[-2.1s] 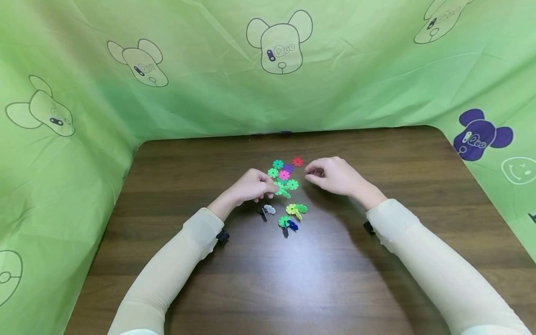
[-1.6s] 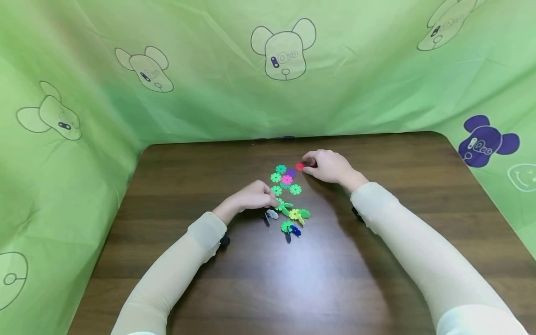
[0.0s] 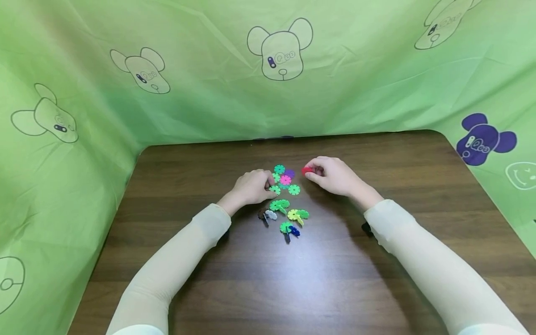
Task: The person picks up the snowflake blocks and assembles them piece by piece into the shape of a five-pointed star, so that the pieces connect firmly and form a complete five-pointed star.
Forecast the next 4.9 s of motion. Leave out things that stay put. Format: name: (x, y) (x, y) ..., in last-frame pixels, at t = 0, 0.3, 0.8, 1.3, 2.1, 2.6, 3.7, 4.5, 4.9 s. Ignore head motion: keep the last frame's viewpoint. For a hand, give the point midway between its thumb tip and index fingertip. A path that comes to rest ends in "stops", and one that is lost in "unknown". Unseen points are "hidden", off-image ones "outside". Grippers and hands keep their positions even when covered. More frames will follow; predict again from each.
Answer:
red snowflake disc: (308, 170) (307, 173) (303, 177) (299, 180) (294, 180) (292, 182) (286, 177) stops
light green snowflake disc: (276, 190) (276, 187) (285, 180) (286, 182) (283, 184) (284, 185) (279, 181) (282, 182) (283, 182)
left hand: (289, 190) (290, 188) (296, 183) (296, 186) (294, 186) (296, 187) (289, 183) (293, 182) (296, 181)
right hand: (319, 174) (319, 177) (315, 181) (312, 185) (310, 184) (306, 184) (307, 189) (307, 184) (305, 184)

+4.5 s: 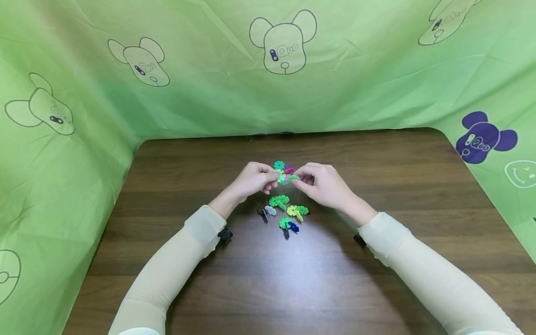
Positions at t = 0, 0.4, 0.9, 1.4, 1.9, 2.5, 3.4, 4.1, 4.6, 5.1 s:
red snowflake disc: (289, 171) (290, 171) (291, 171) (289, 172) (271, 168) (268, 169) (278, 177) (279, 176) (274, 172) (263, 161)
light green snowflake disc: (282, 178) (284, 178) (285, 178) (284, 179) (264, 173) (262, 175) (271, 181) (273, 182) (267, 176) (256, 166)
light green snowflake disc: (294, 178) (293, 177) (292, 177) (290, 178) (274, 175) (271, 177) (279, 185) (281, 186) (274, 179) (265, 168)
pink snowflake disc: (286, 175) (286, 175) (286, 175) (286, 175) (286, 175) (286, 174) (287, 172) (287, 172) (283, 167) (270, 155)
left hand: (294, 178) (296, 177) (298, 179) (296, 180) (279, 177) (276, 178) (283, 182) (285, 183) (280, 179) (270, 169)
right hand: (307, 181) (306, 180) (306, 181) (303, 182) (308, 172) (299, 176) (302, 169) (300, 171) (308, 171) (297, 190)

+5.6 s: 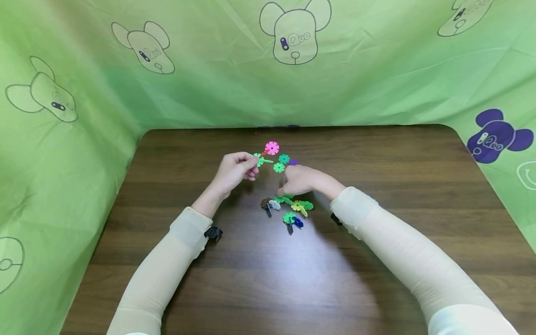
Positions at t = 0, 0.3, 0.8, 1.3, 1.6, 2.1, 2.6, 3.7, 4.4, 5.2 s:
green three-piece snowflake cluster: (283, 199) (282, 197) (297, 152) (298, 149) (295, 152) (294, 155) (294, 159) (293, 169) (278, 157) (276, 152)
red snowflake disc: (265, 154) (267, 155) (274, 165) (276, 170) (275, 168) (272, 170) (274, 178) hidden hidden (268, 175)
light green snowflake disc: (258, 160) (259, 162) (266, 170) (268, 174) (267, 171) (263, 174) (266, 183) (271, 191) (261, 184) (260, 181)
light green snowflake disc: (267, 161) (269, 163) (275, 174) (277, 179) (275, 176) (270, 178) (273, 185) (275, 193) (267, 185) (267, 182)
pink snowflake disc: (271, 148) (273, 150) (282, 161) (284, 166) (283, 166) (280, 168) (282, 174) (283, 184) (274, 174) (272, 169)
left hand: (273, 162) (273, 163) (280, 172) (281, 177) (281, 174) (289, 166) (294, 173) (298, 180) (288, 171) (285, 167)
right hand: (299, 193) (301, 190) (317, 153) (315, 151) (312, 154) (312, 159) (311, 162) (311, 172) (305, 170) (304, 178)

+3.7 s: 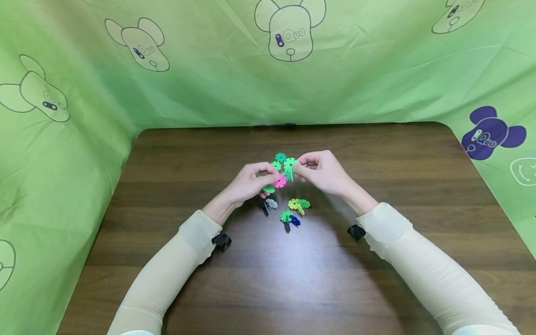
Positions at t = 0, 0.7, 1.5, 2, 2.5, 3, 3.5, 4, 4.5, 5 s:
green three-piece snowflake cluster: (289, 167) (275, 155) (272, 150) (273, 149) (273, 152) (270, 153) (271, 157) (270, 155) (257, 152) (256, 153)
red snowflake disc: hidden hidden (265, 173) (266, 173) (267, 177) (266, 180) (266, 183) (267, 182) (255, 178) (255, 178)
light green snowflake disc: (267, 189) (257, 182) (256, 179) (258, 179) (259, 183) (260, 187) (260, 191) (260, 190) (250, 185) (250, 187)
light green snowflake disc: (271, 191) (264, 183) (264, 180) (265, 179) (268, 183) (269, 186) (270, 191) (270, 190) (259, 183) (259, 184)
pink snowflake disc: (280, 181) (271, 172) (269, 167) (270, 167) (273, 170) (272, 173) (272, 177) (273, 176) (261, 170) (261, 170)
dark green snowflake disc: (286, 175) (286, 175) (285, 175) (285, 165) (284, 165) (284, 167) (283, 171) (283, 168) (273, 162) (272, 163)
left hand: (294, 178) (284, 169) (282, 165) (283, 165) (287, 159) (290, 158) (291, 164) (291, 162) (278, 156) (277, 157)
right hand: (308, 170) (302, 168) (301, 176) (302, 165) (301, 165) (300, 168) (300, 171) (299, 168) (312, 191) (314, 200)

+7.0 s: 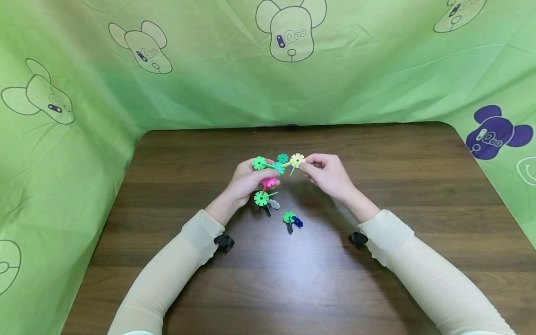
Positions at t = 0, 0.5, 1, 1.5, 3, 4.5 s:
green three-piece snowflake cluster: (260, 164) (260, 166) (257, 163) (252, 161) (252, 162) (264, 188)
red snowflake disc: (265, 189) (264, 192) (261, 189) (259, 185) (270, 185) (286, 194)
light green snowflake disc: (261, 198) (260, 201) (258, 198) (257, 195) (272, 194) (293, 201)
light green snowflake disc: (271, 195) (271, 198) (269, 194) (267, 189) (279, 187) (295, 191)
pink snowflake disc: (269, 182) (268, 186) (266, 181) (261, 176) (269, 175) (279, 187)
dark green snowflake disc: (278, 168) (277, 170) (274, 166) (269, 162) (274, 161) (273, 175)
yellow and green snowflake cluster: (296, 162) (296, 164) (291, 160) (286, 153) (283, 147) (272, 155)
right hand: (314, 167) (315, 171) (312, 167) (309, 163) (304, 169) (302, 169)

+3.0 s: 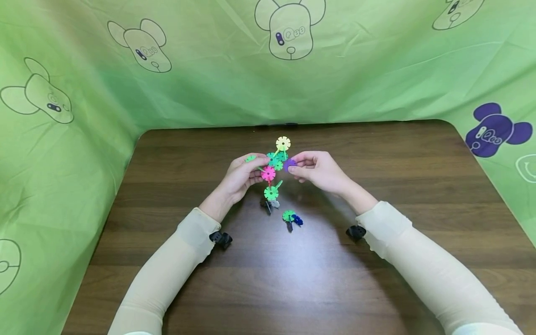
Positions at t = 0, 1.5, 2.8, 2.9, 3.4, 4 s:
green three-piece snowflake cluster: (251, 160) (263, 186) (243, 176) (245, 177) (246, 179) (248, 181)
red snowflake disc: (270, 183) (286, 192) (266, 178) (267, 179) (270, 182) (273, 183)
light green snowflake disc: (271, 193) (293, 199) (274, 183) (274, 184) (278, 188) (280, 189)
light green snowflake disc: (278, 185) (294, 189) (274, 173) (274, 173) (278, 178) (280, 179)
pink snowflake disc: (269, 173) (278, 185) (258, 173) (259, 173) (262, 176) (265, 177)
dark green snowflake disc: (273, 159) (273, 173) (250, 162) (251, 162) (255, 165) (257, 166)
yellow and green snowflake cluster: (282, 145) (272, 154) (246, 144) (247, 145) (252, 147) (255, 148)
purple snowflake disc: (290, 165) (287, 168) (261, 152) (263, 153) (267, 157) (270, 158)
green and blue snowflake cluster: (291, 219) (291, 219) (291, 219) (291, 219) (293, 223) (297, 173)
left hand: (283, 160) (293, 159) (268, 150) (268, 151) (273, 154) (275, 154)
right hand: (303, 167) (302, 167) (311, 198) (310, 206) (308, 215) (318, 174)

